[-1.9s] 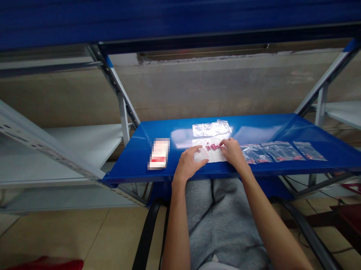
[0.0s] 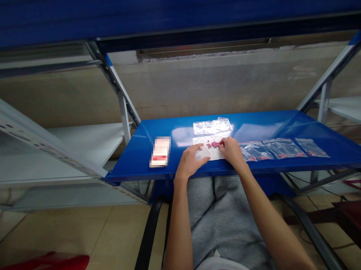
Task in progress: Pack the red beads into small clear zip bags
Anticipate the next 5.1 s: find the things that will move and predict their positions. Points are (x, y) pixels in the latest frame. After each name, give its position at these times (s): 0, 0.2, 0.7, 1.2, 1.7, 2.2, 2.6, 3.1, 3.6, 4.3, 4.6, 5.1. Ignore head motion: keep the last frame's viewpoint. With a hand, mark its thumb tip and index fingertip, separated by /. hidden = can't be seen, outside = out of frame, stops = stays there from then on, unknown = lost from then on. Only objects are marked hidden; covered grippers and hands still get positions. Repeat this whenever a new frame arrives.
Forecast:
small clear zip bag: (202, 152) (202, 153) (202, 153) (201, 152) (203, 155) (208, 157) (211, 154) stops
left hand: (208, 158)/(204, 145) (208, 158)/(204, 145) (209, 158)/(205, 145) (207, 157)/(204, 145) (209, 153)/(203, 141) (203, 144)/(202, 147) (207, 145)/(206, 147) (210, 147)/(207, 150) (212, 149)/(210, 150) (210, 147)/(212, 148) (210, 146)/(213, 148) (214, 147)/(213, 148)
right hand: (219, 144)/(219, 145) (219, 144)/(219, 144) (218, 145)/(218, 147) (207, 148)/(206, 154) (210, 150)/(209, 153) (215, 147)/(216, 149) (217, 146)/(218, 152) (214, 148)/(215, 152) (213, 148)/(214, 153) (216, 147)/(216, 151) (217, 146)/(219, 152) (216, 149)/(217, 151)

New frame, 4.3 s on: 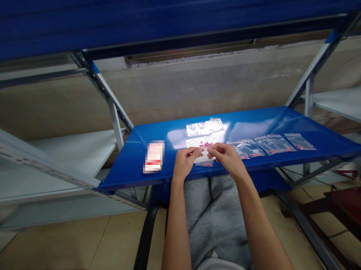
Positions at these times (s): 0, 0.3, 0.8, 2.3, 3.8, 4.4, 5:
small clear zip bag: (204, 157) (204, 156) (204, 157) (231, 133) stops
small clear zip bag: hidden hidden hidden hidden (215, 123) (214, 117) (204, 143)
left hand: (202, 149)/(204, 150) (201, 148)/(205, 150) (205, 149)/(205, 149) (222, 131)/(222, 129) (215, 129)/(213, 128) (209, 117)/(212, 118) (201, 141)/(199, 134)
right hand: (207, 149)/(208, 153) (208, 148)/(211, 153) (207, 151)/(209, 153) (236, 135)/(236, 136) (223, 124)/(219, 124) (219, 111)/(220, 114) (207, 141)/(210, 138)

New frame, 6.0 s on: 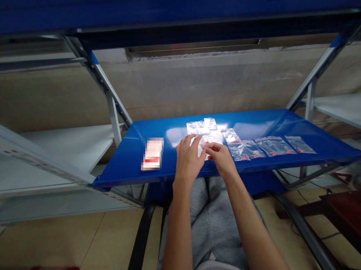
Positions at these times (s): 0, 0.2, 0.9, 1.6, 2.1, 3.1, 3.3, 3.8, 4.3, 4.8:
small clear zip bag: (201, 149) (202, 149) (201, 149) (200, 152) (197, 153) stops
left hand: (201, 149)/(202, 137) (204, 154)/(203, 136) (205, 153)/(200, 138) (206, 154)/(201, 145) (204, 155)/(201, 147) (198, 157)/(195, 145) (199, 157)/(196, 144) (201, 160)/(198, 147) stops
right hand: (202, 148)/(204, 149) (202, 147)/(203, 148) (200, 148)/(203, 149) (200, 148)/(200, 150) (201, 153)/(199, 154) (218, 147)/(216, 145) (213, 147)/(211, 146) (211, 146)/(210, 147) (208, 149)/(208, 150) (214, 146)/(213, 146)

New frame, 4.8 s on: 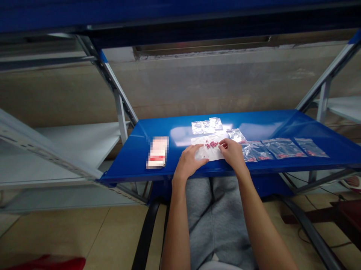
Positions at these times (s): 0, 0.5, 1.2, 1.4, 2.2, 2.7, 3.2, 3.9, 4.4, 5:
left hand: (207, 160)/(205, 146) (207, 160)/(205, 146) (207, 158)/(206, 145) (207, 157)/(206, 144) (208, 157)/(204, 142) (207, 156)/(204, 142) (201, 155)/(199, 141) (201, 157)/(201, 147) (206, 159)/(203, 148) (205, 158)/(202, 148)
right hand: (220, 146)/(218, 145) (217, 144)/(216, 145) (208, 147)/(207, 150) (208, 148)/(207, 148) (207, 150)/(207, 147) (218, 142)/(216, 143) (223, 141)/(219, 140) (219, 143)/(217, 143) (217, 145)/(216, 146) (206, 152)/(202, 154)

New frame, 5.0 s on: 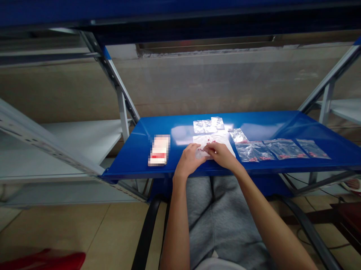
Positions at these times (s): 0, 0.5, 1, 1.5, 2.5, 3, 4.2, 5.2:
left hand: (206, 157)/(204, 147) (203, 152)/(203, 142) (203, 153)/(198, 140) (205, 154)/(200, 141) (208, 155)/(205, 142) (208, 156)/(205, 142) (208, 154)/(204, 140) (206, 153)/(202, 139)
right hand: (208, 150)/(203, 153) (201, 150)/(199, 153) (205, 150)/(202, 153) (222, 141)/(217, 140) (206, 146)/(203, 148) (221, 141)/(217, 141) (209, 145)/(205, 145) (203, 150)/(203, 154)

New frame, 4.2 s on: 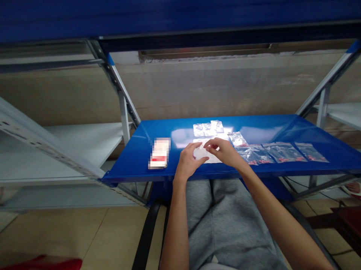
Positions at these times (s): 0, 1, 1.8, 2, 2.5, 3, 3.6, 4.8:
left hand: (207, 158)/(203, 144) (205, 156)/(201, 142) (192, 155)/(194, 147) (193, 156)/(195, 148) (194, 157)/(195, 148) (203, 157)/(198, 142) (204, 155)/(198, 142) (205, 157)/(201, 142)
right hand: (208, 148)/(204, 149) (203, 154)/(202, 157) (203, 151)/(206, 156) (203, 151)/(206, 156) (203, 151)/(206, 156) (203, 152)/(205, 156) (219, 142)/(215, 142) (200, 147)/(199, 151)

